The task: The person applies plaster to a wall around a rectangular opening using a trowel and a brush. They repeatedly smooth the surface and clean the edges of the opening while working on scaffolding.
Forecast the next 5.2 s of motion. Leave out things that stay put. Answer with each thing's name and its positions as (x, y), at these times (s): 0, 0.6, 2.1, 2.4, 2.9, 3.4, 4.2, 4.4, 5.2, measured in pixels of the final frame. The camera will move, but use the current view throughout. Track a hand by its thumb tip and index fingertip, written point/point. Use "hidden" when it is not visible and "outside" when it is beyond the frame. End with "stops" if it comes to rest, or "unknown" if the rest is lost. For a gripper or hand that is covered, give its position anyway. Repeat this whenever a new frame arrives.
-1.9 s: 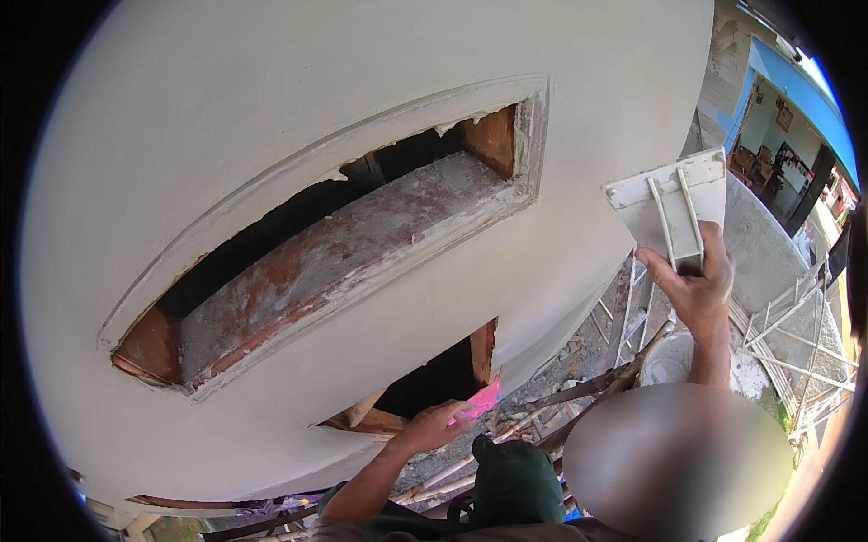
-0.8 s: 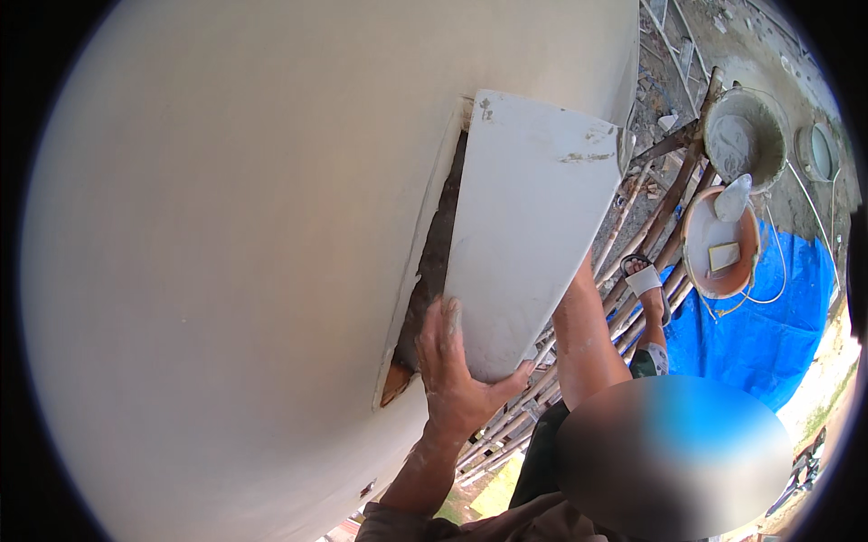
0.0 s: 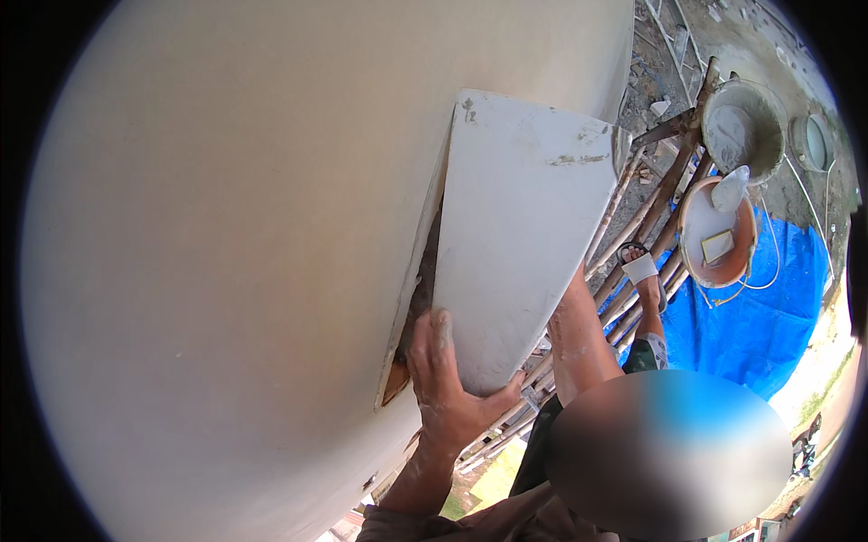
white plastic plastering float: (513, 230) (511, 241) (510, 383) (543, 310) (516, 243) (493, 264) (503, 295) (654, 232) (748, 210)
left hand: (506, 376)/(442, 314) (491, 382)/(430, 317) (498, 463)/(464, 418) (513, 433)/(462, 372) (487, 386)/(432, 314) (478, 399)/(420, 335) (510, 415)/(470, 340) (580, 376)/(555, 289) (585, 236)/(577, 219)
right hand: (501, 212)/(531, 168) (502, 231)/(542, 193) (646, 230)/(649, 124) (565, 281)/(544, 254) (537, 223)/(520, 210) (481, 266)/(489, 243) (552, 258)/(530, 242) (696, 224)/(689, 213) (730, 220)/(742, 202)

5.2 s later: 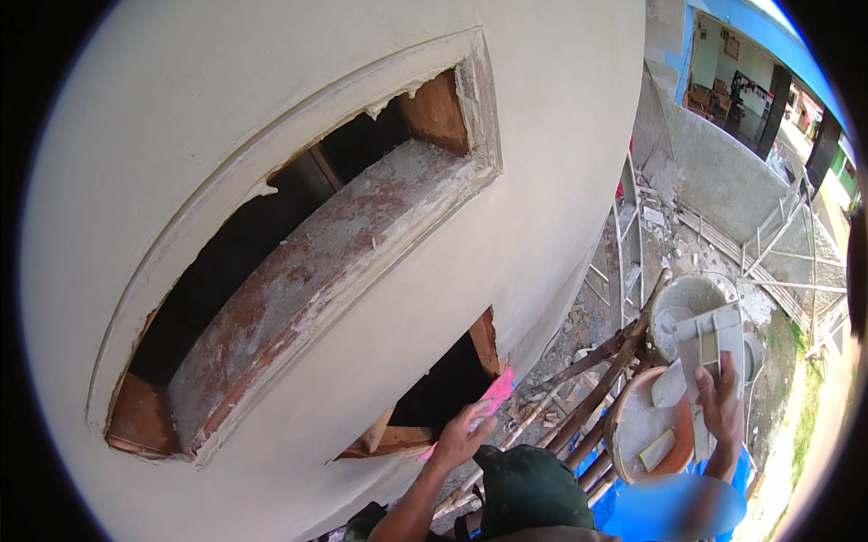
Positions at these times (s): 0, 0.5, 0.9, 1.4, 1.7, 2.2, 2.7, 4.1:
white plastic plastering float: (711, 363) (537, 328) (486, 383) (477, 413) (475, 410) (463, 414) stops
metal trowel with wooden handle: (669, 386) (669, 386) (671, 383) (673, 382) (718, 360) (689, 311) (609, 274) (555, 135)
left hand: (494, 422)/(488, 401) (523, 390)/(497, 350) (481, 408)/(468, 398) (473, 439)/(458, 430) (472, 438)/(456, 428) (463, 441)/(447, 431) stops
right hand: (691, 380)/(702, 360) (522, 347)/(518, 335) (644, 407)/(646, 408) (649, 406)/(652, 405) (694, 392)/(694, 390) (675, 357)/(672, 359) (620, 333)/(637, 335) (555, 230)/(572, 250)

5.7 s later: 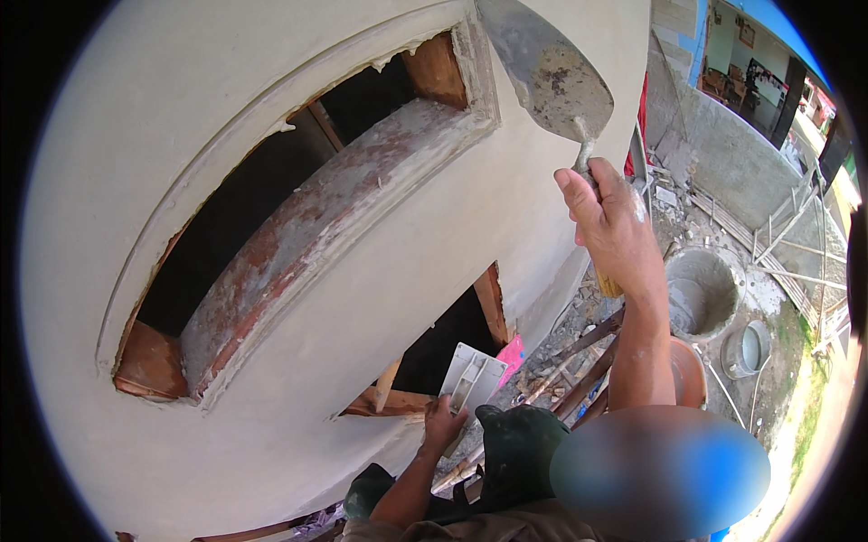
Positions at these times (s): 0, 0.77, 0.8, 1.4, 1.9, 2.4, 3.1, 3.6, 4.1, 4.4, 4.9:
white plastic plastering float: (469, 383) (468, 384) (468, 385) (471, 378) (474, 380) (475, 379) (483, 375) (525, 365) (525, 380) (492, 389) (547, 284)
metal trowel with wooden handle: (560, 88) (592, 79) (591, 79) (574, 43) (582, 27) (596, 21) (722, 361) (662, 414) stops
left hand: (466, 410)/(451, 399) (467, 409)/(452, 400) (467, 409)/(452, 399) (470, 404)/(455, 394) (472, 405)/(458, 395) (473, 404)/(458, 395) (478, 399)/(464, 393) (509, 393)/(501, 376) (518, 398)/(514, 383) (494, 412)/(480, 399) (546, 327)/(532, 308)
right hand: (567, 181)/(590, 204) (641, 159)/(658, 137) (640, 157)/(657, 135) (650, 125)/(664, 100) (661, 95)/(683, 83) (670, 93)/(681, 72) (722, 391)/(729, 388) (666, 371)/(669, 369) (675, 296)/(671, 313) outside (547, 318)/(555, 300)

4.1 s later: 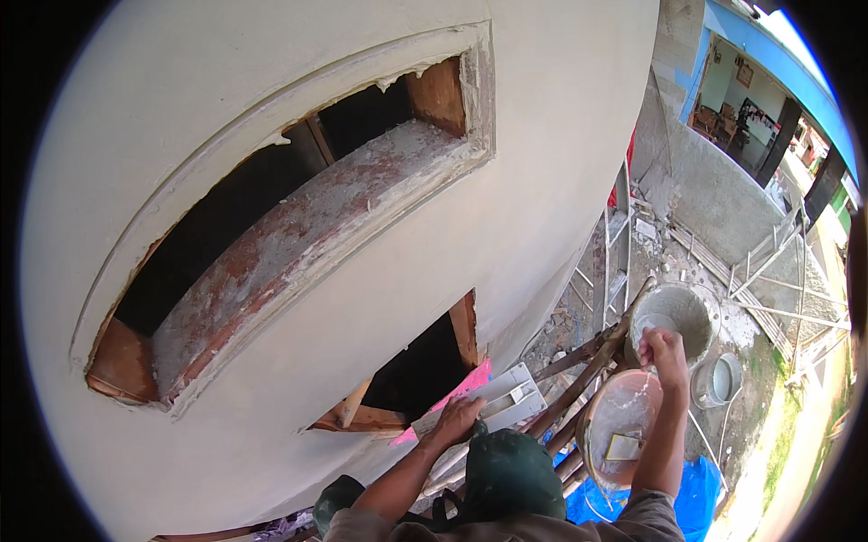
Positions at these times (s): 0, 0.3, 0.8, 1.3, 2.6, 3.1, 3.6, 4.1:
white plastic plastering float: (494, 405) (460, 411) (523, 315) (591, 209) (557, 132) (562, 143) (552, 181) (578, 156)
left hand: (485, 422)/(482, 407) (461, 434)/(447, 420) (519, 356)/(506, 337) (518, 267)/(492, 212) (601, 182)/(510, 77) (601, 190)/(516, 85) (587, 231)/(513, 139) (521, 187)/(511, 160)
right hand: (649, 332)/(644, 348) (626, 7)/outside (521, 349)/(530, 331) (645, 180)/(631, 166) (596, 71)/(549, 83) (602, 78)/(554, 91) (582, 122)/(540, 126) (580, 149)/(558, 144)

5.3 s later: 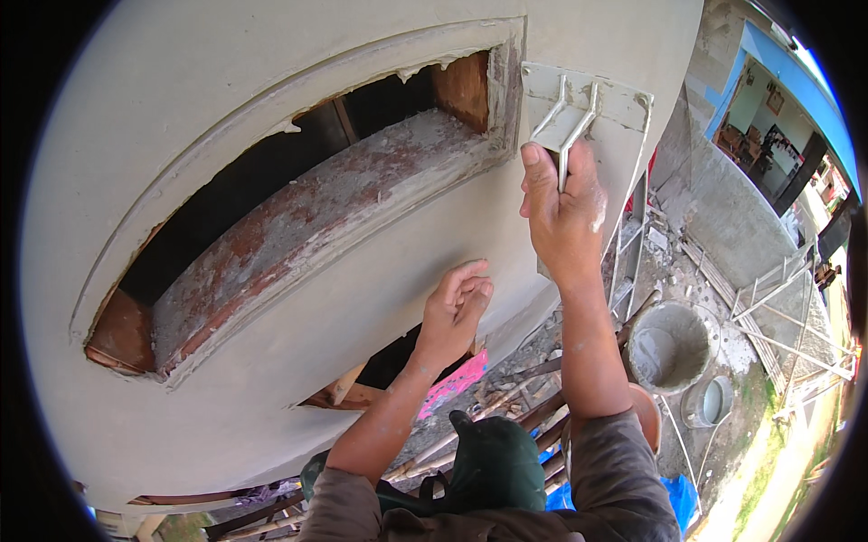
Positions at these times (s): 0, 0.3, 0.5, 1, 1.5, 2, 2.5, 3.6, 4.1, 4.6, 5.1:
white plastic plastering float: (583, 156) (578, 209) (591, 258) (469, 175) (473, 117) (455, 107) (418, 134) (448, 130) (440, 96) (443, 93) (425, 86)
left hand: (484, 290)/(483, 268) (498, 311)/(485, 276) (512, 380)/(499, 278) (321, 354)/(334, 227) (269, 284)/(318, 167) (240, 275)/(294, 160) (180, 342)/(207, 227) (210, 318)/(253, 203) (208, 269)/(255, 150) (210, 266)/(257, 146) (194, 232)/(252, 117)
right hand: (531, 151)/(539, 161) (535, 218)/(549, 218) (634, 309)/(621, 275) (552, 136)/(520, 125) (562, 85)/(507, 84) (558, 66)/(498, 82) (532, 82)/(467, 99) (553, 82)/(497, 97) (546, 55)/(491, 85) (574, 59)/(506, 81) (547, 44)/(488, 74)

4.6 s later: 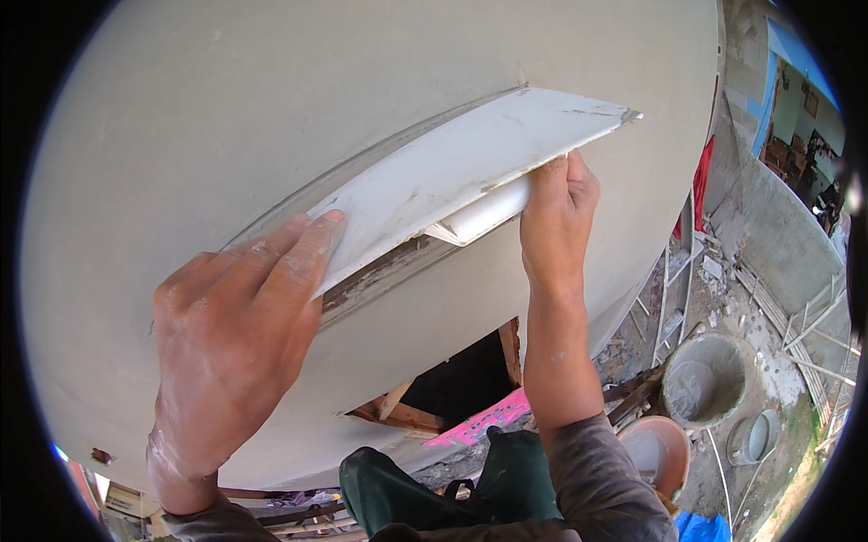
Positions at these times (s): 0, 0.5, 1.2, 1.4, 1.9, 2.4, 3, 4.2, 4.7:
white plastic plastering float: (448, 176) (436, 170) (339, 321) (303, 354) (302, 362) (467, 392) (483, 385) (482, 394) (469, 404)
left hand: (290, 293)/(322, 224) (279, 271)/(316, 202) (220, 423)/(217, 389) (218, 439)/(218, 423) (220, 439)/(221, 420) (349, 432)/(360, 416) (409, 422)/(412, 414) (425, 432)/(418, 431) (421, 439)/(416, 438)
right hand: (559, 125)/(514, 146) (538, 113)/(500, 140) (540, 179)/(567, 139) (461, 117)/(545, 90) (402, 148)/(464, 88) (688, 397)/(688, 391) (628, 469)/(633, 466) (621, 475)/(627, 468) (626, 476)/(634, 461)

